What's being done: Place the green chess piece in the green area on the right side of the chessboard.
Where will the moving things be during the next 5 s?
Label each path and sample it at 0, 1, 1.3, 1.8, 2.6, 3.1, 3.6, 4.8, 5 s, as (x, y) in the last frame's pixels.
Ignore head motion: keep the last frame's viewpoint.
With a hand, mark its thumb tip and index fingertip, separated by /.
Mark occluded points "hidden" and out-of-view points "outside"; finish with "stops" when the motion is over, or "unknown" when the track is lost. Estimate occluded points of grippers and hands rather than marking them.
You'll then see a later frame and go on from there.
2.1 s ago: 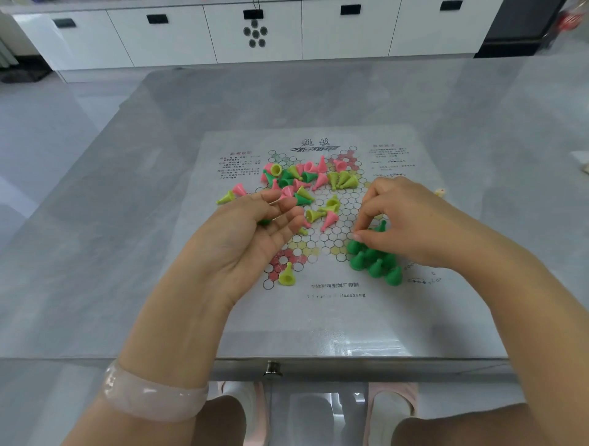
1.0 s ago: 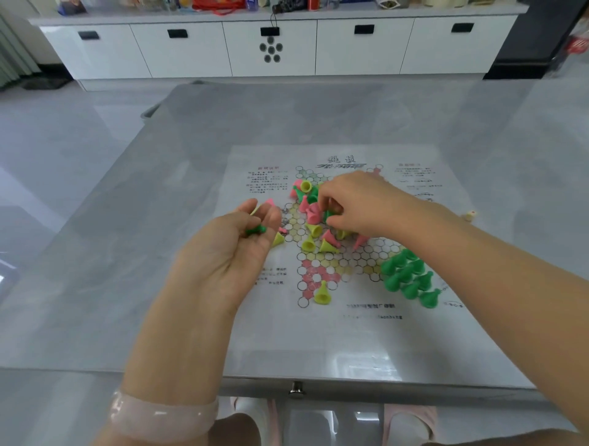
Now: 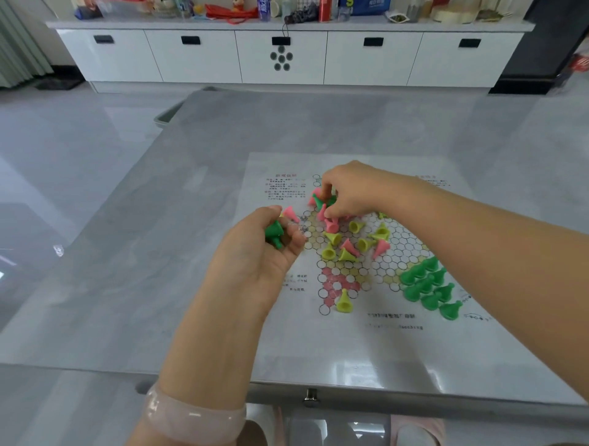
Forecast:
handful of green cone pieces: (274, 234) (288, 236) (330, 246) (336, 248) (345, 249) (332, 242) (329, 243) (372, 239) (372, 241)
green cone piece: (331, 200) (338, 174) (320, 246) hidden hidden hidden hidden hidden hidden
green cone piece: hidden hidden hidden (388, 230) (414, 236) (401, 285) stops
green cone piece: hidden hidden hidden hidden hidden hidden hidden (381, 237) (389, 249)
left hand: (287, 209)/(285, 210) (296, 212)/(303, 205) (332, 211)/(352, 210) (383, 216)/(390, 229) (368, 222)/(372, 217) (344, 215)/(352, 213) (340, 222)/(350, 216) (378, 225)/(407, 221) (382, 228)/(404, 220)
right hand: (324, 212)/(323, 207) (338, 173)/(333, 170) (336, 215)/(324, 216) (383, 232)/(383, 225) (414, 221)/(412, 223) (392, 263)/(389, 265) (391, 267)/(385, 267) (384, 247)/(382, 240) (390, 247)/(382, 244)

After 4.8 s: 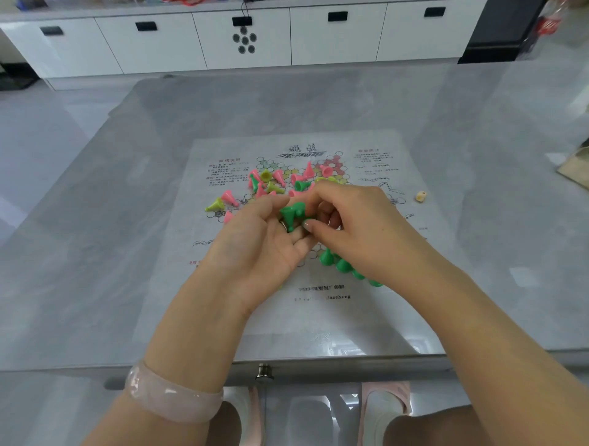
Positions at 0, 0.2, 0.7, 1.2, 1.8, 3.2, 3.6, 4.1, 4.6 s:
handful of green cone pieces: (292, 215) (294, 217) (296, 206) (249, 206) (254, 210) (252, 210) (282, 210) (289, 222) (277, 218)
green cone piece: (300, 212) (309, 223) (316, 217) (375, 208) (360, 221) stops
green cone piece: hidden hidden hidden hidden hidden hidden (295, 206) (302, 205) (347, 225)
left hand: (297, 201)/(324, 194) (302, 203)/(324, 194) (298, 192)/(315, 182) (259, 187)/(266, 184) (254, 192)/(271, 184) (256, 193)/(272, 185) (293, 206)/(309, 192) (299, 209)/(316, 196) (284, 206)/(303, 200)
right hand: (304, 221)/(303, 215) (310, 221)/(302, 219) (306, 226)/(311, 217) (372, 214)/(371, 206) (366, 219)/(359, 215) (370, 217)/(356, 207) (303, 198)/(295, 188) (306, 187)/(304, 190) (339, 207)/(341, 212)

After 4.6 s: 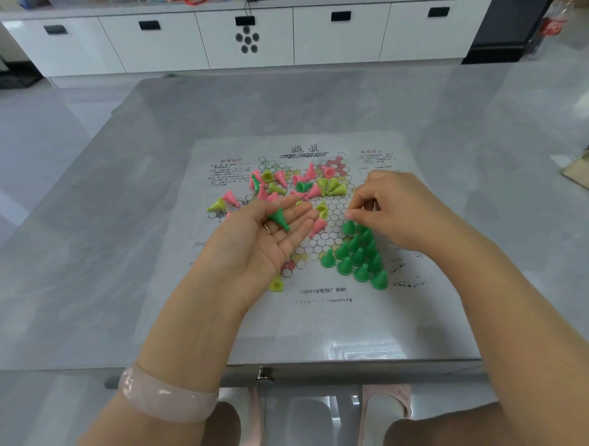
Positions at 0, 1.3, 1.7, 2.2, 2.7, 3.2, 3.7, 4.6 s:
handful of green cone pieces: (279, 220) (252, 205) (215, 208) (216, 209) (213, 209) (203, 183) (279, 211) (284, 212)
green cone piece: (304, 187) (304, 187) (297, 184) (261, 163) (217, 208) hidden hidden hidden
green cone piece: (256, 183) (256, 183) (256, 183) (256, 183) (253, 171) (250, 158) (347, 185) (338, 237)
left hand: (286, 207)/(305, 202) (250, 191)/(276, 180) (213, 194)/(233, 178) (217, 195)/(234, 181) (215, 187)/(223, 178) (219, 169)/(216, 168) (300, 200)/(293, 211) (307, 196)/(308, 215)
right hand: (342, 209)/(344, 214) (344, 187)/(338, 192) (297, 190)/(289, 190) (260, 160)/(262, 170) (243, 176)/(245, 176) (246, 163)/(235, 145) (345, 182)/(344, 163) (334, 221)/(331, 226)

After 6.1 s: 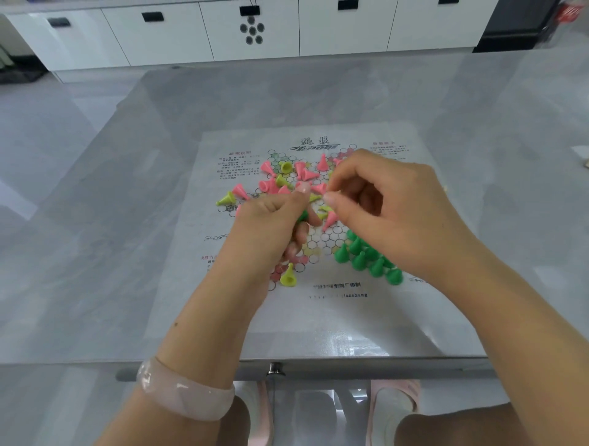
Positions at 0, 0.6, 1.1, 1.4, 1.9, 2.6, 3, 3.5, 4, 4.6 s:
green cone piece: hidden (306, 220) (308, 219) (340, 214) (338, 240) (339, 241) (339, 241) (339, 241) hidden hidden
green cone piece: hidden hidden hidden hidden hidden (292, 201) (304, 206) (315, 201) (326, 242) (326, 250)
yellow-green cone piece: (288, 276) (288, 276) (288, 276) (288, 276) (288, 276) (288, 276) (288, 276) (288, 276) (284, 264) (268, 245)
left hand: (307, 185)/(321, 226) (307, 185)/(324, 226) (306, 184)/(327, 221) (279, 198)/(301, 203) (265, 206)/(283, 194) (284, 190)/(304, 188) (299, 191)/(325, 192) (284, 186)/(295, 197) (292, 255)/(281, 258) (276, 233)/(272, 237)
right hand: (323, 198)/(325, 196) (306, 221)/(314, 220) (313, 207)/(306, 207) (337, 196)/(339, 205) (333, 224)/(340, 230) (328, 193)/(327, 205) (311, 193)/(296, 194) (321, 184)/(320, 193) (319, 223)/(324, 228) (314, 231)/(319, 234)

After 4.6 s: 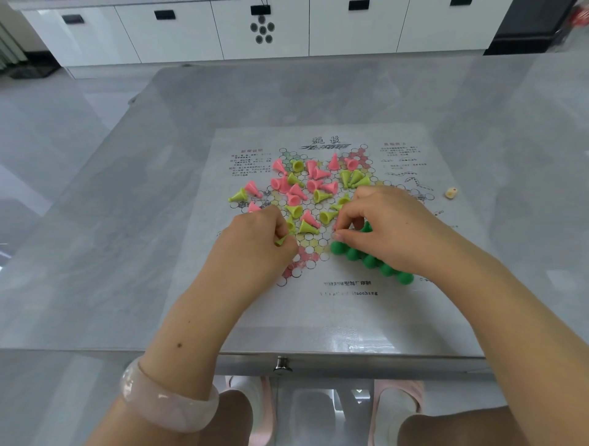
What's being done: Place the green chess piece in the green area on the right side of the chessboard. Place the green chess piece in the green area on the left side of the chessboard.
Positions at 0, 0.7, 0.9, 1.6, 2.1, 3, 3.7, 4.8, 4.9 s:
yellow-green cone piece: (281, 241) (238, 208) (221, 210) (193, 213) hidden hidden hidden hidden hidden
handful of yellow-green cone pieces: hidden hidden hidden (273, 225) (224, 233) (165, 233) (125, 247) (124, 241) (124, 242)
pile of pink and yellow-green cone pieces: (307, 189) (307, 189) (307, 189) (307, 189) (307, 189) (275, 206) (175, 227) stops
left hand: (289, 230)/(284, 233) (229, 211)/(258, 201) (228, 203)/(246, 199) (204, 193)/(216, 185) (224, 200)/(242, 192) (172, 216)/(174, 199) (120, 228)/(121, 211) (120, 222)/(121, 203) (120, 221)/(120, 204)
right hand: (326, 229)/(331, 232) (337, 194)/(328, 193) (313, 188)/(304, 186) (269, 223)/(258, 213) (212, 212)/(201, 186) (256, 167)/(259, 154) (172, 207)/(176, 198) (265, 201)/(282, 185) (255, 202)/(274, 184)

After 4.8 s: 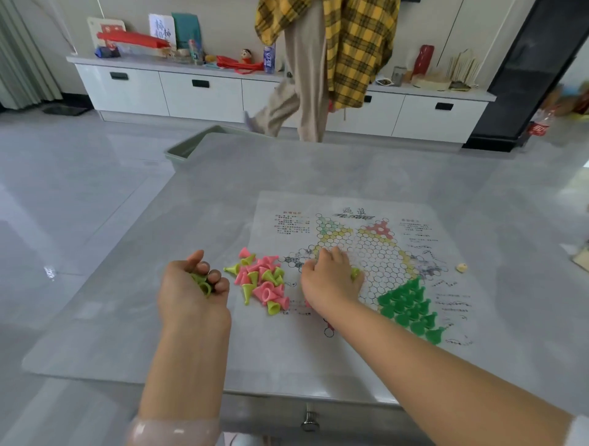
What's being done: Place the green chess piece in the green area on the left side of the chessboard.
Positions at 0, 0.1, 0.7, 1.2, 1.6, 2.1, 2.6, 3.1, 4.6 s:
green cone piece: (378, 305) (378, 305) (378, 305) (338, 293) (344, 271) (363, 270) (380, 303) (379, 305) hidden
handful of yellow-green cone pieces: (202, 283) (201, 284) (204, 279) (265, 271) (317, 267) (330, 267) (301, 257) (299, 256) (185, 268)
left hand: (200, 266)/(206, 251) (199, 265)/(205, 251) (209, 258)/(215, 247) (279, 248)/(282, 250) (341, 253)/(344, 274) (354, 252)/(362, 270) (315, 243)/(334, 248) (310, 240)/(329, 245) (177, 252)/(193, 233)
right hand: (310, 258)/(320, 245) (302, 258)/(315, 244) (309, 255)/(295, 253) (340, 292)/(340, 291) (343, 274)/(342, 271) (365, 262)/(364, 260) (374, 296)/(375, 297) (374, 294)/(369, 293) (272, 231)/(256, 226)

